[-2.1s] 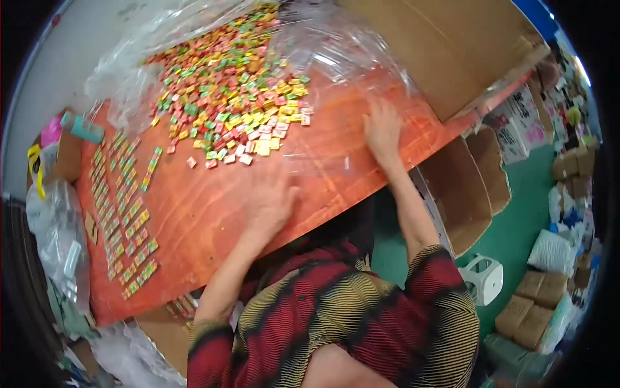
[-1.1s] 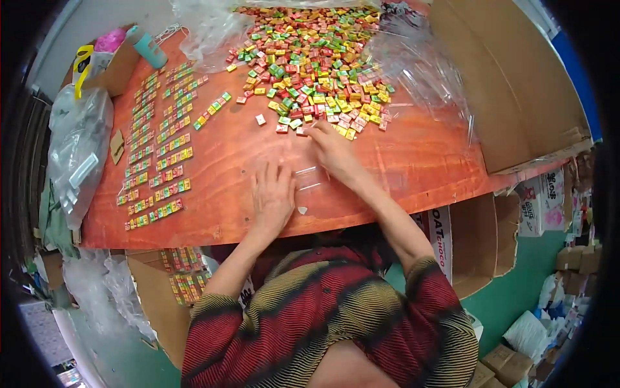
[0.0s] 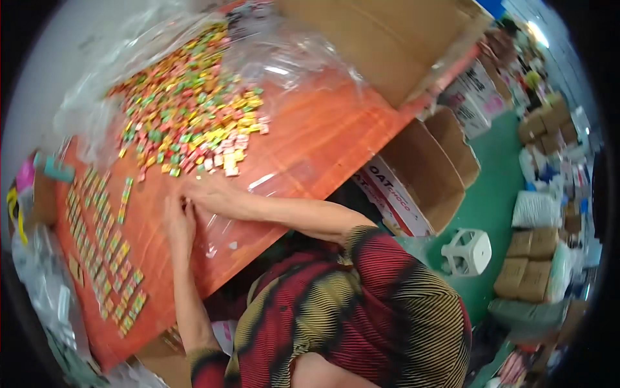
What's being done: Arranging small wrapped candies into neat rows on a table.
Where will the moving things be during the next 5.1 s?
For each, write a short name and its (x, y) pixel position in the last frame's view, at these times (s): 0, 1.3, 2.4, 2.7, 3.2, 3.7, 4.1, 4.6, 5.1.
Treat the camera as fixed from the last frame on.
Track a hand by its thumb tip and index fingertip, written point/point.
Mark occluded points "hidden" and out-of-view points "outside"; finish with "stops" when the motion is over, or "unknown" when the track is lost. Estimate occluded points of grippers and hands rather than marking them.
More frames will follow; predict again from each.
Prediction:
clear plastic tray: (220, 232) (233, 229) (225, 236) stops
left hand: (188, 203)/(185, 197) (227, 227)/(216, 218) (206, 199)/(193, 195) (207, 202)/(198, 189) (223, 187)/(212, 174) (219, 203)/(209, 189) (224, 197)/(217, 182) (228, 201)/(220, 190) (226, 201)/(219, 188)
right hand: (197, 200)/(195, 196) (248, 226)/(240, 219) (220, 174)/(221, 169) (222, 175)/(222, 169) (236, 172)/(238, 168) (227, 195)/(224, 187) (244, 185)/(236, 175) (251, 173)/(245, 166) (233, 174)/(238, 170)

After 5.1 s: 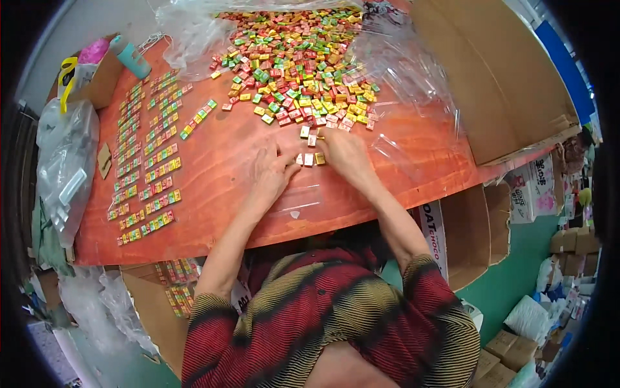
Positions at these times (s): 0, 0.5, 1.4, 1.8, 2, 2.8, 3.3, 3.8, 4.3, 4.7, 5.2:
clear plastic tray: (292, 200) (292, 200) (292, 200) (292, 200) (292, 200) (292, 200) (290, 204) (275, 200) (223, 149) (213, 135) (209, 126)
row of wrapped candies: (304, 159) (302, 161) (291, 164) (291, 165) (293, 163) (297, 167) (288, 203) (273, 201) (222, 149) (212, 134) (207, 124)
left hand: (297, 169)/(297, 154) (297, 170)/(297, 156) (288, 173)/(287, 159) (286, 173)/(285, 157) (292, 174)/(292, 156) (297, 177)/(290, 169) (289, 227)/(275, 201) (293, 230)/(278, 199) (239, 158)/(215, 140) (226, 136)/(207, 122) (226, 131)/(205, 121)
right hand: (317, 149)/(323, 147) (328, 146)/(329, 139) (306, 170)/(306, 149) (309, 172)/(306, 149) (307, 173)/(304, 149) (310, 176)/(307, 161) (308, 231)/(308, 200) (294, 238)/(297, 195) (265, 151)/(255, 131) (230, 113)/(225, 103) (233, 83)/(233, 82)

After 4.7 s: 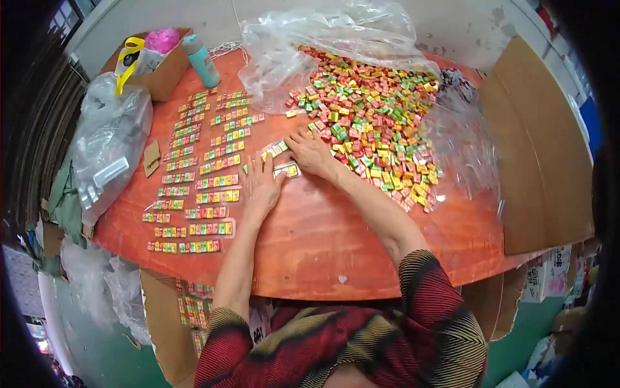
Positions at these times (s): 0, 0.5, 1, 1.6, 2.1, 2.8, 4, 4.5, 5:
clear plastic tray: (276, 173) (276, 166) (276, 151) stops
row of wrapped candies: (276, 173) (275, 164) (277, 150) stops
clear plastic tray: hidden hidden hidden hidden (365, 245) (346, 247) (347, 246) (340, 250) (323, 248)
clear plastic tray: hidden hidden hidden hidden hidden (453, 223) (437, 244) (411, 247) (396, 260)
left hand: (286, 174)/(269, 154) (287, 169)/(267, 152) (283, 155)/(263, 141) (339, 203)/(331, 176) (361, 246)/(362, 222) (342, 261)/(344, 251) (344, 260)/(344, 253) (335, 262)/(334, 255) (329, 263)/(333, 251)
right hand: (294, 152)/(291, 140) (305, 124)/(305, 122) (302, 130)/(300, 124) (402, 226)/(405, 210) (379, 256)/(381, 253) (445, 224)/(446, 210) (411, 246)/(433, 229) (403, 255)/(401, 242) (445, 238)/(450, 224)

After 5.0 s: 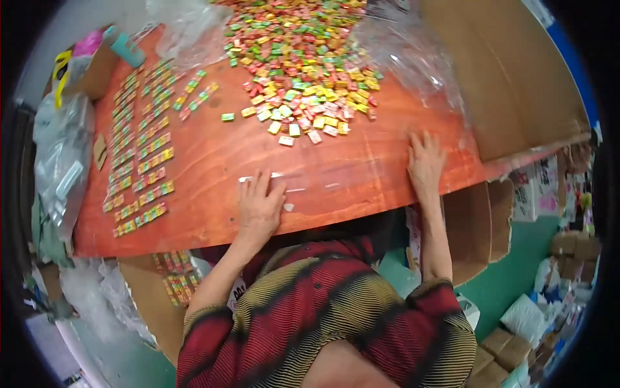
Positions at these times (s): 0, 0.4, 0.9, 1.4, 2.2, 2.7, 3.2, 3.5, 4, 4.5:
clear plastic tray: (273, 184) (280, 190) (280, 190) (285, 193) (273, 190) stops
clear plastic tray: (412, 145) (395, 151) (389, 154) stops
left hand: (283, 199)/(284, 186) (260, 154)/(251, 139) (274, 149)/(269, 129) (286, 199)/(281, 183) (261, 163)/(249, 159) (269, 162)/(261, 144) (281, 156)/(276, 138) (289, 151)/(283, 137) (291, 155)/(283, 137) (295, 152)/(291, 135)
right hand: (409, 153)/(411, 136) (377, 171)/(367, 148) (308, 163)/(301, 149) (305, 178)/(301, 167) (280, 155)/(278, 148) (305, 134)/(310, 131) (292, 146)/(298, 132) (296, 145)/(299, 132) (305, 155)/(307, 137) (314, 148)/(311, 136)

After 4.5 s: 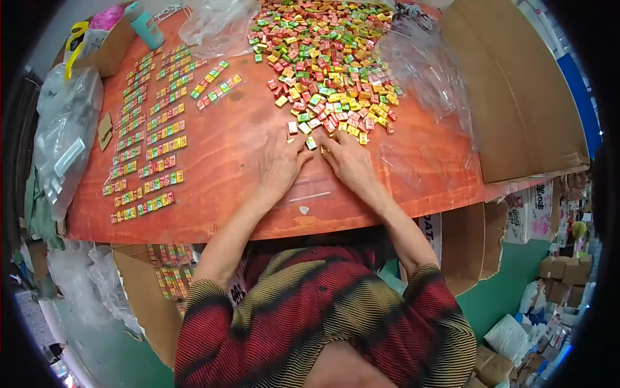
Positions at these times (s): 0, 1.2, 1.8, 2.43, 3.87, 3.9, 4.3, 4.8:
left hand: (309, 155)/(307, 137) (304, 150)/(309, 133) (297, 156)/(302, 138) (297, 159)/(303, 142) (293, 160)/(295, 145) (292, 160)/(294, 146) (290, 160)/(295, 143) (282, 165)/(281, 139)
right hand: (329, 154)/(327, 141) (325, 148)/(328, 143) (327, 154)/(330, 136) (336, 132)/(338, 119) (314, 151)/(318, 149) (314, 152)/(317, 148) (317, 163)/(315, 144) (339, 160)/(333, 141)

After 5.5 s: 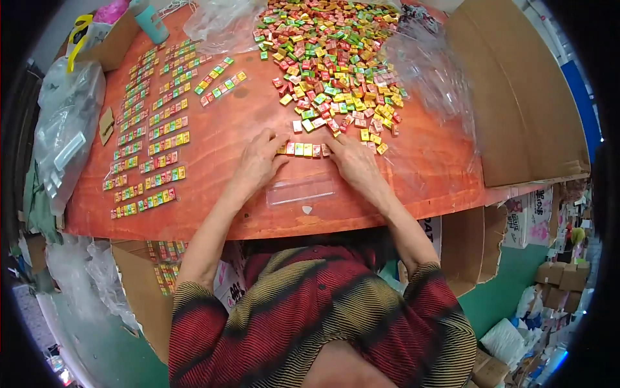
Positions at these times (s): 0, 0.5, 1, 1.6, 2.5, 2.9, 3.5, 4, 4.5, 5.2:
clear plastic tray: (300, 191) (300, 191) (300, 191) (297, 190) (269, 179) (238, 107) (229, 96) stops
row of wrapped candies: (302, 149) (297, 150) (316, 148) (300, 190) (268, 181) (238, 107) (229, 96) stops
clear plastic tray: hidden hidden hidden hidden hidden hidden hidden (364, 183) (329, 194) (320, 197)
left hand: (288, 161)/(290, 138) (272, 158)/(277, 141) (296, 152)/(294, 141) (291, 204)/(284, 177) (294, 200)/(280, 165) (251, 118)/(237, 94) (306, 149)/(307, 122) (357, 199)/(363, 171) (327, 210)/(334, 191) (323, 163)/(325, 146)
right hand: (341, 154)/(334, 144) (299, 156)/(300, 145) (315, 156)/(303, 143) (323, 193)/(317, 180) (302, 184)/(298, 172) (331, 194)/(327, 183) (346, 169)/(348, 152) (387, 188)/(388, 178) (418, 168)/(419, 161) (337, 157)/(331, 147)

